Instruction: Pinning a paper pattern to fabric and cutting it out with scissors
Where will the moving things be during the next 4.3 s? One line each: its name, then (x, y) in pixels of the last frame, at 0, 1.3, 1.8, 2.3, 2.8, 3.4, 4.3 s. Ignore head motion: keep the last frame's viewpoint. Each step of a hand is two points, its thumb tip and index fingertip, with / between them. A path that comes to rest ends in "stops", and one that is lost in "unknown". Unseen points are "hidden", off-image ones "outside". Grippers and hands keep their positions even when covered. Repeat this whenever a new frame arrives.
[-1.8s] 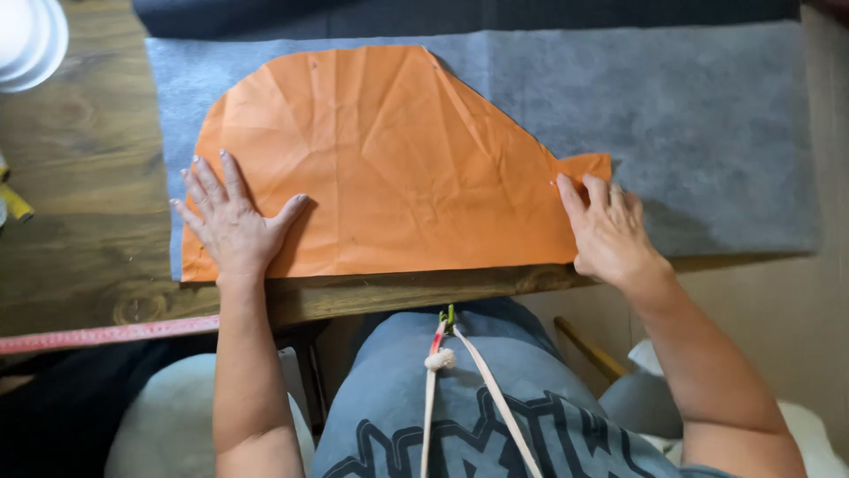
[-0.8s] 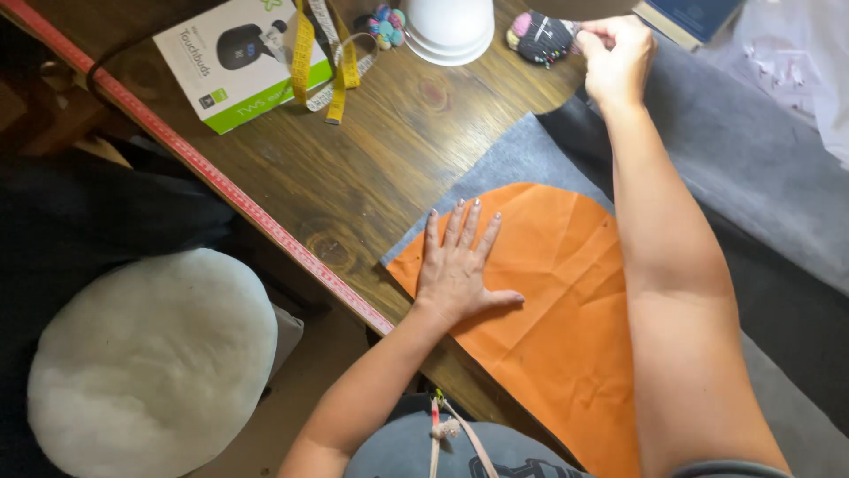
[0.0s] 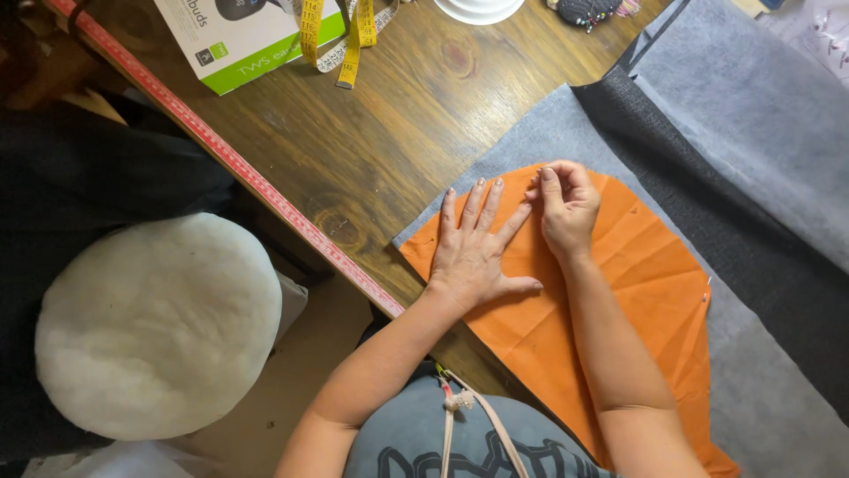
straight sewing pin: (537, 177) (521, 170) (517, 175) (524, 172) hidden hidden (520, 171)
left hand: (539, 289)/(529, 205) (544, 285)/(510, 189) (543, 283)/(512, 189) (538, 282)/(516, 188) (535, 274)/(515, 190) (546, 284)/(517, 190) (646, 262)/(659, 224)
right hand: (546, 170)/(543, 173) (531, 165)/(531, 170) (522, 170)/(525, 173) (531, 176)/(531, 176) (510, 213)/(522, 176) (555, 278)/(597, 228) (608, 279)/(646, 241)

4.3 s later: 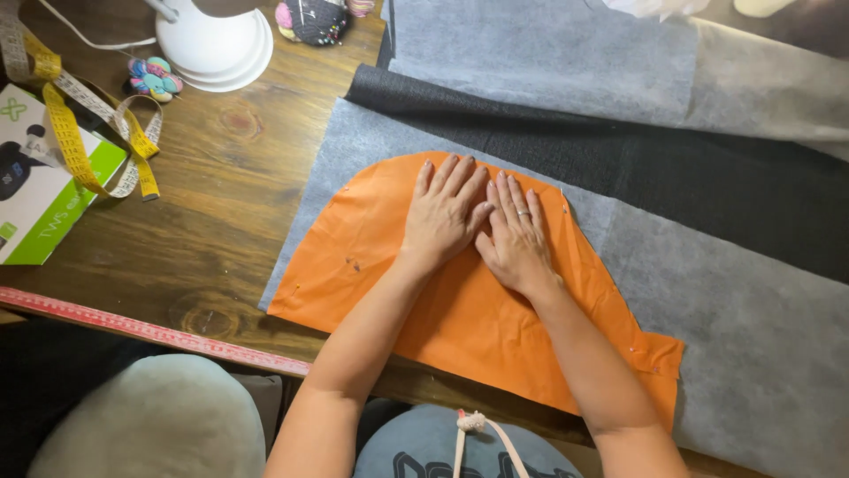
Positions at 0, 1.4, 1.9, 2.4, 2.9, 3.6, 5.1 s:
straight sewing pin: hidden hidden hidden (429, 87) (475, 154) (470, 164) (465, 161)
left hand: (494, 205)/(486, 168) (501, 241)/(479, 168) (500, 241)/(477, 166) (505, 248)/(478, 164) (490, 216)/(470, 167) (489, 214)/(457, 165) (486, 213)/(447, 157)
right hand: (479, 235)/(490, 186) (317, 10)/(332, 3) outside (439, 69)/(454, 71) (484, 147)/(495, 155) (475, 159)/(483, 161) (467, 161)/(469, 159)

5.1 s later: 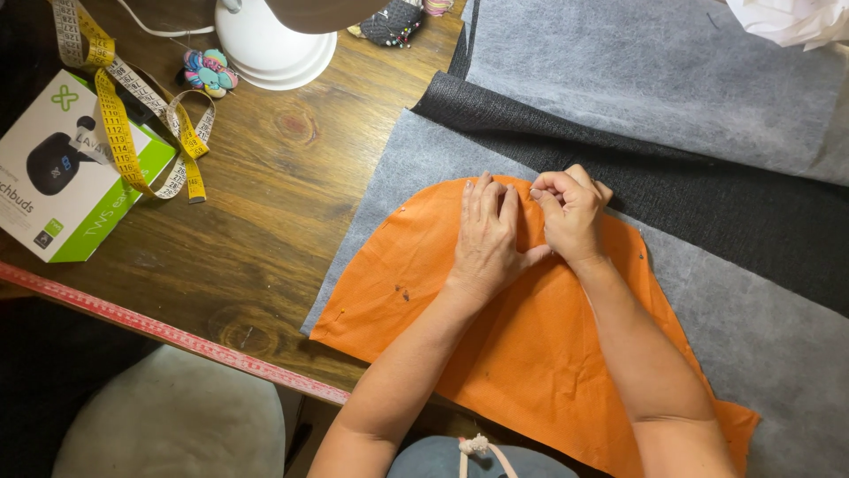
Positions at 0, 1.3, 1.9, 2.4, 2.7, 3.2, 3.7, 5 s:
left hand: (547, 252)/(512, 187) (546, 253)/(526, 187) (561, 269)/(552, 202) (626, 286)/(634, 250) (643, 312)/(639, 253) (665, 340)/(643, 257) (669, 342)/(647, 257) (667, 338)/(659, 271)
right hand: (532, 191)/(535, 190) (538, 202)/(539, 184) (569, 286)/(605, 242) (655, 264)/(648, 251) (656, 244)/(643, 232) (645, 256)/(653, 246) (663, 248)/(648, 231) (712, 342)/(721, 351)

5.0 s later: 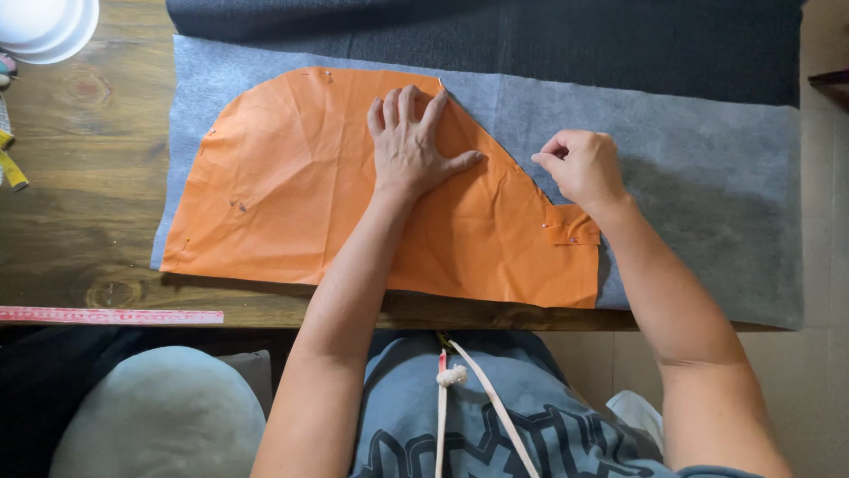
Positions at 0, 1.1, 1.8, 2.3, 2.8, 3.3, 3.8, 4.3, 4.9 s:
left hand: (480, 158)/(442, 97) (485, 158)/(445, 96) (484, 159)/(445, 96) (485, 160)/(446, 96) (482, 162)/(445, 95) (474, 159)/(442, 100) (474, 160)/(441, 99) (472, 162)/(440, 101) (433, 290)/(447, 218)
right hand: (536, 154)/(546, 160) (559, 189)/(570, 193) (563, 192)/(573, 193) (594, 192)/(601, 193) (521, 272)/(569, 210) (479, 269)/(549, 215) (488, 258)/(554, 211) (496, 265)/(556, 215) (505, 259)/(554, 214)

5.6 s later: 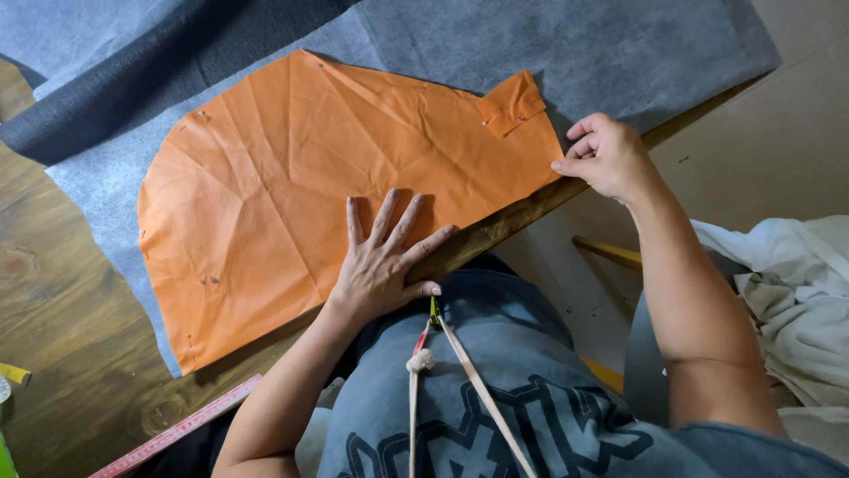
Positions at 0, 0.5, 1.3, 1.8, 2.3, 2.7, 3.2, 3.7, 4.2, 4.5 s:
dark stuffed pincushion with pink trim: outside outside outside outside outside (277, 41) (435, 25) (440, 47) stops
straight sewing pin: hidden hidden hidden hidden hidden hidden hidden hidden (454, 32) (483, 67)
left hand: (445, 296)/(453, 230) (504, 206)/(499, 149) (485, 221)/(457, 135) (476, 210)/(457, 142) (432, 154)/(441, 132) (470, 219)/(446, 138) (487, 217)/(469, 127) (490, 210)/(484, 139) (544, 196)/(562, 166) (546, 196)/(565, 169)
right hand: (558, 169)/(568, 140) (560, 172)/(575, 139) (472, 174)/(478, 109) (55, 141)/(17, 118) outside (255, 85)/(239, 5) (436, 43)/(462, 1) (444, 42)/(465, 9) (451, 31)/(463, 21) unknown

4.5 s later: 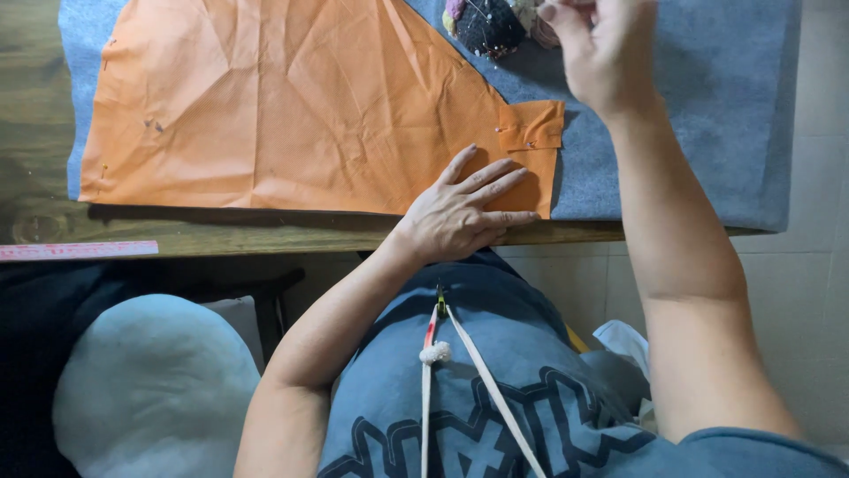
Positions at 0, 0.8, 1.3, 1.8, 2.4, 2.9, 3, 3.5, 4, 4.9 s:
straight sewing pin: (518, 76) (536, 194) (551, 203) (545, 202) (534, 194) (538, 209) (535, 208) (535, 209) (542, 212) (533, 212)
left hand: (507, 230)/(537, 214) (505, 237)/(542, 218) (507, 239)/(542, 217) (507, 258)/(542, 218) stops

